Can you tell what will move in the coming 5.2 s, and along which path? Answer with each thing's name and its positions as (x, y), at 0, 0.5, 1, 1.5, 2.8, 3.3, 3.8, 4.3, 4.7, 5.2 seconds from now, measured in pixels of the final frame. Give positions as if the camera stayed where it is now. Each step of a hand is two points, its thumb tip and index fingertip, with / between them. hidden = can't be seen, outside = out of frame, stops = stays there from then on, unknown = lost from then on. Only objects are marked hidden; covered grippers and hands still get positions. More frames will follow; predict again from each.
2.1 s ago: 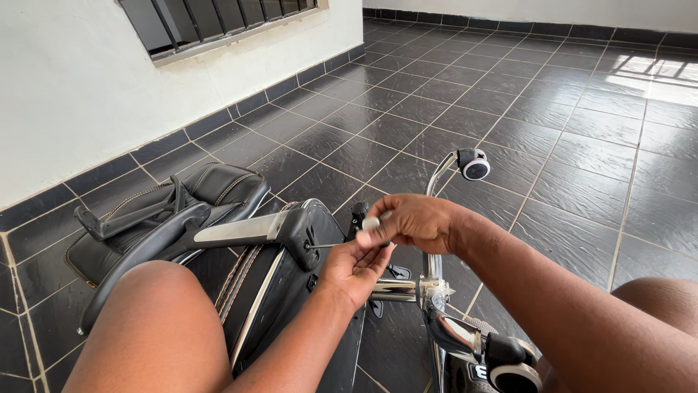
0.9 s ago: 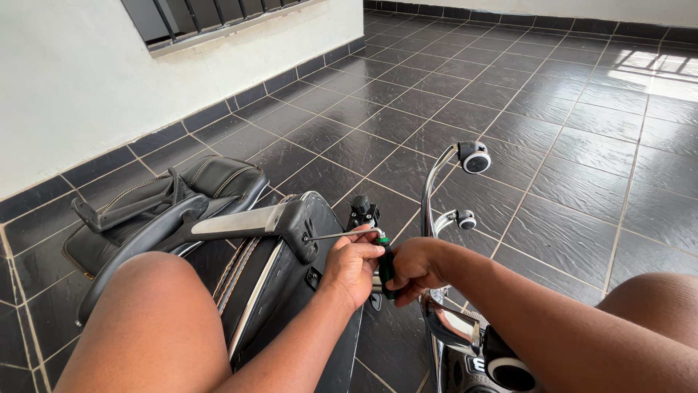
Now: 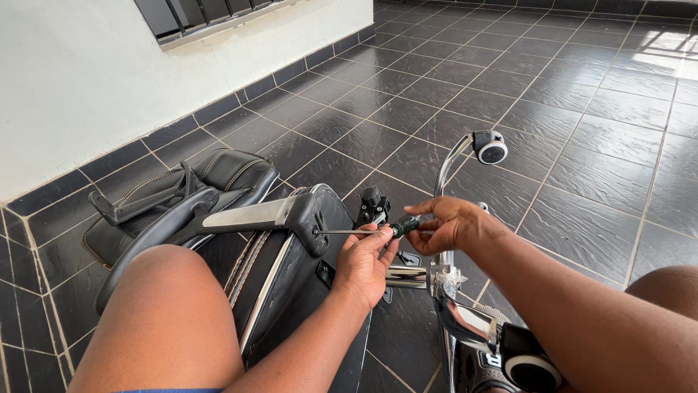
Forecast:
L-shaped driver with green and black handle: (399, 228) (399, 213) (393, 251) (392, 237) (393, 219) (391, 260) (396, 250) (397, 218) (391, 209) (389, 222)
left hand: (387, 230)/(374, 226) (394, 240)/(387, 237) (375, 225)/(381, 218) (375, 224)/(369, 222) (381, 226)/(389, 227) (385, 233)/(391, 230) (385, 230)/(386, 226) (386, 230)/(390, 231) (384, 230)/(388, 232) (379, 225)/(389, 224)
right hand: (407, 208)/(410, 227) (416, 151)/(404, 172) (385, 237)/(397, 221) (388, 250)/(393, 248) (394, 198)/(400, 216) (382, 245)/(399, 254) (386, 255)/(393, 264) (406, 210)/(404, 212) (406, 177)/(403, 197) (397, 203)/(401, 223)

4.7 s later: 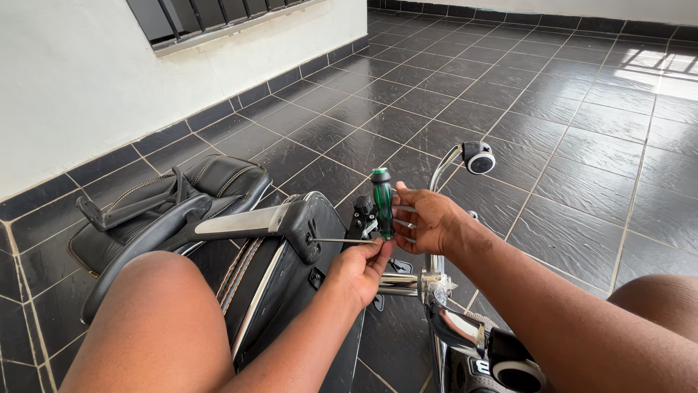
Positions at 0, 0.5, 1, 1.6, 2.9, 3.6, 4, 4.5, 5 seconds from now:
L-shaped driver with green and black handle: (384, 215) (382, 228) (387, 259) (390, 254) (393, 247) (394, 222) (383, 223) (385, 258) (388, 264)
left hand: (378, 236)/(381, 238) (372, 231)/(382, 230) (377, 239)/(387, 231) (385, 233)/(381, 228) (382, 238)/(369, 231) (383, 242)/(383, 241) (375, 233)/(382, 238) (381, 236)/(389, 239) (387, 248)/(379, 235)
right hand: (399, 184)/(396, 204) (389, 209)/(394, 229) (377, 249)/(390, 261) (382, 275)/(389, 269) (399, 238)/(397, 249) (396, 213)/(395, 191) (382, 183)/(373, 196) (377, 292)/(393, 288) (387, 291)/(386, 287)

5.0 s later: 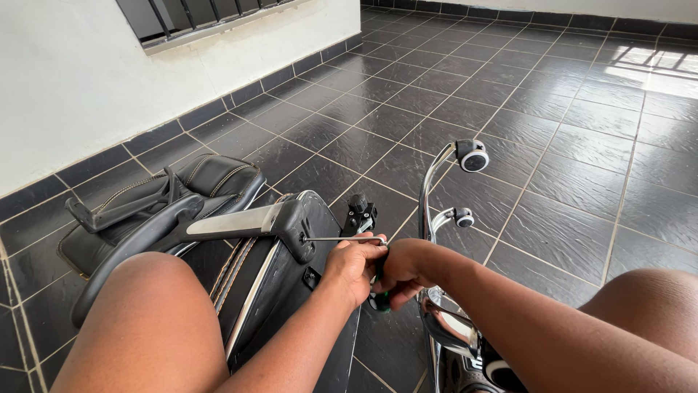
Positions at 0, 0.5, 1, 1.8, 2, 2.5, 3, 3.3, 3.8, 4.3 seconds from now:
L-shaped driver with green and black handle: (381, 262) (386, 240) (387, 217) (381, 269) (380, 278) (381, 260) (384, 251) (386, 235) (385, 217) (377, 233)
left hand: (380, 247)/(372, 233) (375, 235)/(364, 231) (379, 236)/(380, 238) (354, 223)/(364, 233) (368, 230)/(373, 236) (372, 231)/(369, 232) (368, 229)/(368, 229) (369, 234)/(367, 234) (370, 237)/(369, 236) (364, 228)/(377, 229)
right hand: (380, 289)/(379, 285) (394, 244)/(383, 237) (408, 172)/(400, 207) (357, 238)/(354, 249) (366, 256)/(371, 271) (364, 268)/(371, 279) (373, 261)/(374, 260) (401, 223)/(403, 226) (398, 173)/(379, 204) (369, 213)/(366, 227)

